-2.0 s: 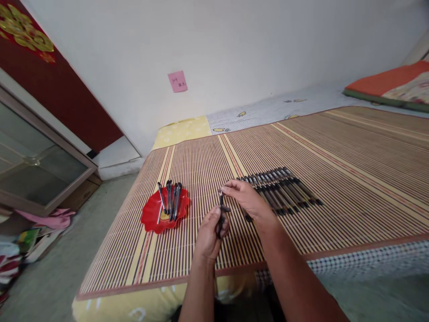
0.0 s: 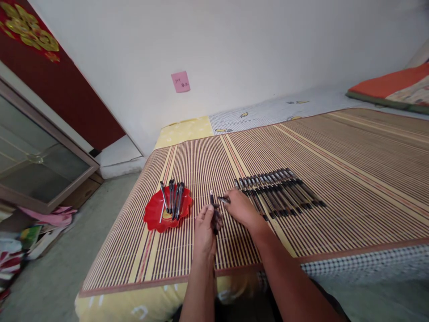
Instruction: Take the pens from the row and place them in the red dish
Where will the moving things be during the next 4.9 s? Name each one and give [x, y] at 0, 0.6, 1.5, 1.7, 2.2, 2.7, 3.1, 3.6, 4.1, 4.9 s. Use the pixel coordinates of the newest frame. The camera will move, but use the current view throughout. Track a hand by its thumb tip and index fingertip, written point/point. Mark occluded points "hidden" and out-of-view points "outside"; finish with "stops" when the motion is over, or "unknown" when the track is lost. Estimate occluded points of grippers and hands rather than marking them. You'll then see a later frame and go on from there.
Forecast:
black pen: [214, 213] [220, 206] [220, 208] [221, 208] [179, 205] [179, 199] [184, 196] stops
clear and black pen cap: [223, 199] [227, 183] [220, 192] [220, 192] [181, 189] [181, 187] [187, 187] stops
left hand: [215, 205]/[215, 208] [222, 207]/[223, 210] [222, 209]/[216, 207] [224, 208]/[220, 208] [181, 204]/[178, 203] [181, 197]/[180, 197] [180, 197]/[179, 198] [194, 200]/[197, 208] [205, 201]/[207, 212] [208, 201]/[210, 212]
right hand: [227, 202]/[224, 199] [224, 186]/[227, 185] [217, 200]/[219, 199] [219, 200]/[220, 199] [227, 183]/[226, 188] [228, 183]/[227, 187] [228, 184]/[226, 187] [281, 158]/[273, 164] [254, 177]/[250, 179] [246, 209]/[245, 209]

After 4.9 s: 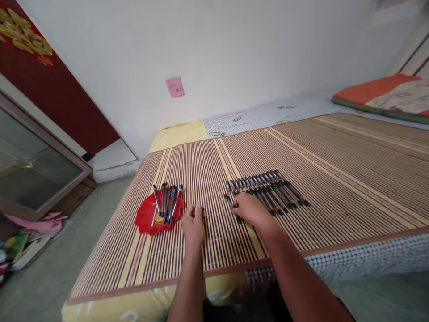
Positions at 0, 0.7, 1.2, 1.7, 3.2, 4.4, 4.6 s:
black pen: [232, 207] [221, 210] [210, 216] [211, 215] [213, 204] [220, 206] [220, 206]
pen refill with tip: [235, 207] [224, 209] [219, 213] [221, 213] [227, 192] [237, 183] [236, 185]
left hand: [199, 204]/[202, 214] [208, 207]/[207, 214] [215, 213]/[211, 215] [214, 213]/[210, 214] [225, 211]/[222, 213] [222, 204]/[227, 205] [221, 205]/[227, 205]
right hand: [236, 211]/[236, 211] [222, 216]/[223, 212] [224, 213]/[225, 213] [224, 214]/[225, 213] [227, 183]/[225, 184] [249, 168]/[249, 169] [249, 168]/[248, 170]

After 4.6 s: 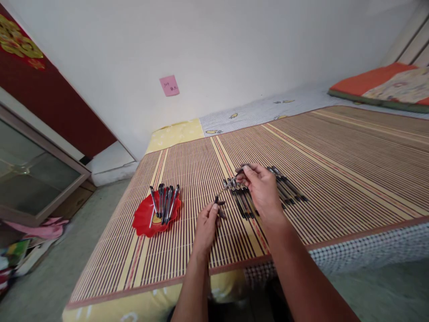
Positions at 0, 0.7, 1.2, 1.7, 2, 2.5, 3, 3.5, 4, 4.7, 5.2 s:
pen refill with tip: [230, 183] [231, 184] [231, 184] [232, 185] [223, 190] hidden hidden hidden hidden hidden hidden
right hand: [244, 166]/[243, 167] [246, 165]/[244, 164] [246, 165]/[244, 165] [241, 168]/[239, 166] [226, 181]/[224, 181] [223, 188]/[215, 186] [219, 189]/[221, 193] stops

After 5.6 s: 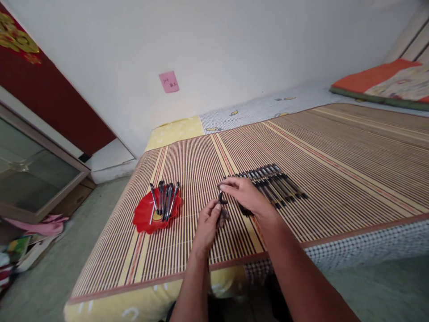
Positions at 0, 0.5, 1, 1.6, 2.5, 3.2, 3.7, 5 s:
black pen: [219, 204] [213, 202] [202, 203] [203, 203] [215, 201] [213, 203] [214, 205] [147, 199]
clear and black pen cap: hidden hidden [226, 182] [220, 197] [223, 181] [216, 191] [215, 193] [143, 191]
left hand: [222, 204]/[225, 204] [215, 201]/[217, 202] [206, 199]/[206, 202] [207, 199]/[208, 203] [217, 202]/[219, 205] [218, 205]/[213, 202] [217, 207]/[214, 203] [150, 200]/[148, 201]
right hand: [220, 187]/[219, 190] [230, 179]/[224, 179] [230, 193]/[223, 188] [220, 200]/[221, 196] [222, 179]/[223, 178] [213, 192]/[216, 192] [213, 193]/[216, 195] [222, 182]/[221, 183]

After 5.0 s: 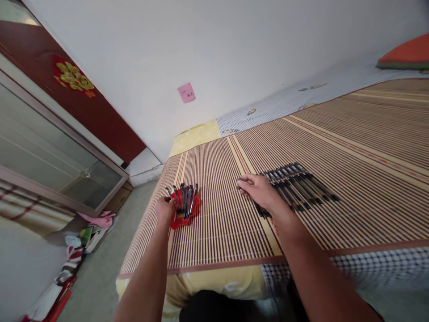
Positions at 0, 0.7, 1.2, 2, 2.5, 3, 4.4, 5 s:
black pen: hidden [256, 204] [256, 204] [254, 201] [247, 199] [237, 207] [214, 202] [220, 203]
pen refill with tip: hidden hidden [260, 203] [260, 205] [252, 204] [241, 210] [225, 194] [230, 195]
left hand: [174, 199]/[173, 201] [165, 194]/[166, 197] [202, 199]/[203, 209] [209, 204]/[211, 213] [210, 204]/[212, 214] [218, 207]/[220, 213] [228, 204]/[226, 204] [233, 207]/[231, 210]
right hand: [237, 182]/[236, 184] [245, 174]/[245, 176] [267, 165]/[265, 166] [259, 191]/[251, 190] [250, 195]/[245, 195] [239, 201]/[233, 195] [227, 195]/[228, 196] [234, 181]/[233, 184]

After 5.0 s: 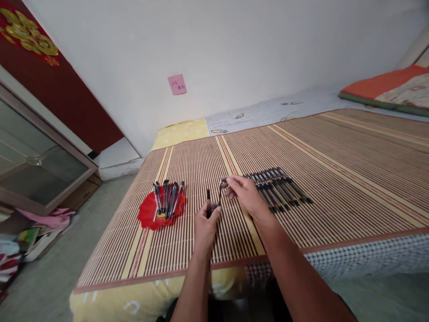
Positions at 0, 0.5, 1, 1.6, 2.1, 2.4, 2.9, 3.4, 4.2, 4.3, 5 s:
black pen: [208, 202] [211, 203] [218, 206] [222, 206] [226, 206] [222, 209] [220, 211] stops
pen refill with tip: [221, 194] [224, 197] [234, 188] [238, 182] [240, 182] [229, 185] hidden hidden hidden hidden hidden
left hand: [221, 207]/[218, 210] [223, 209]/[221, 212] [216, 204]/[227, 211] [220, 205]/[231, 213] [225, 208]/[230, 214] stops
right hand: [225, 181]/[223, 183] [224, 184]/[225, 185] [243, 169]/[244, 171] [255, 163]/[257, 164] [245, 169]/[246, 169] [229, 182]/[229, 181] [227, 187]/[222, 182] [226, 189]/[222, 186] [226, 189]/[223, 187] stops

